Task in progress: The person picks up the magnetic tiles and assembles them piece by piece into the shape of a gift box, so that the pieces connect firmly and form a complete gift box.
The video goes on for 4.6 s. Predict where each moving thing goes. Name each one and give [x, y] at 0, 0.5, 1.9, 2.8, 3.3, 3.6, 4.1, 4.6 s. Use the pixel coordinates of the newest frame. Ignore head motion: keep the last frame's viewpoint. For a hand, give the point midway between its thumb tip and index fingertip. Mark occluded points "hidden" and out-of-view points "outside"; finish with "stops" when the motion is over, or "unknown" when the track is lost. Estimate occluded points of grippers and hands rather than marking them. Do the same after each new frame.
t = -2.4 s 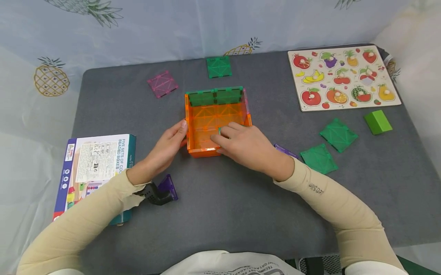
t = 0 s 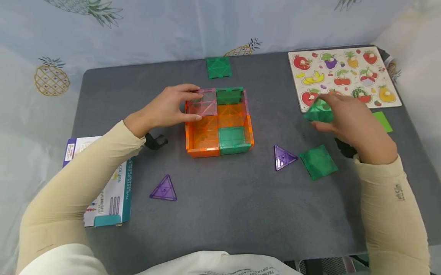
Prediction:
green square magnetic tile: [320, 112] [226, 104] stops
green square magnetic tile: [218, 67] [218, 67] [254, 91] [257, 94] [218, 116] [202, 131] [201, 134] [203, 134]
left hand: [201, 108] [200, 108] [213, 106] [220, 103] [186, 104] [184, 109] [185, 111] [186, 132]
right hand: [315, 113] [225, 105] [257, 105] [253, 94] [212, 119] [196, 136] [195, 138] [319, 153]

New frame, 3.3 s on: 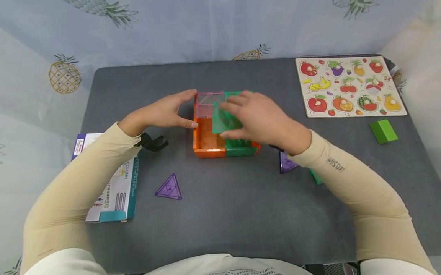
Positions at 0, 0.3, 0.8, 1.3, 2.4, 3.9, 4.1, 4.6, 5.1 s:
green square magnetic tile: [227, 118] [211, 131] [209, 134] stops
green square magnetic tile: [317, 176] [317, 176] [317, 176] [323, 167] [255, 135] [243, 134] stops
purple triangular magnetic tile: [170, 189] [170, 189] [170, 189] [170, 189] [174, 190] [213, 114] [211, 114] [209, 114] hidden
purple triangular magnetic tile: [287, 163] [287, 163] [287, 163] [287, 163] [287, 163] [288, 158] [287, 157] [272, 116] hidden
left hand: [197, 105] [194, 109] [195, 111] [195, 132] [181, 184] [214, 109] [214, 111] [208, 112] unknown
right hand: [222, 119] [206, 136] [205, 138] [326, 157] [254, 140] [283, 159] [282, 159] [271, 120] unknown

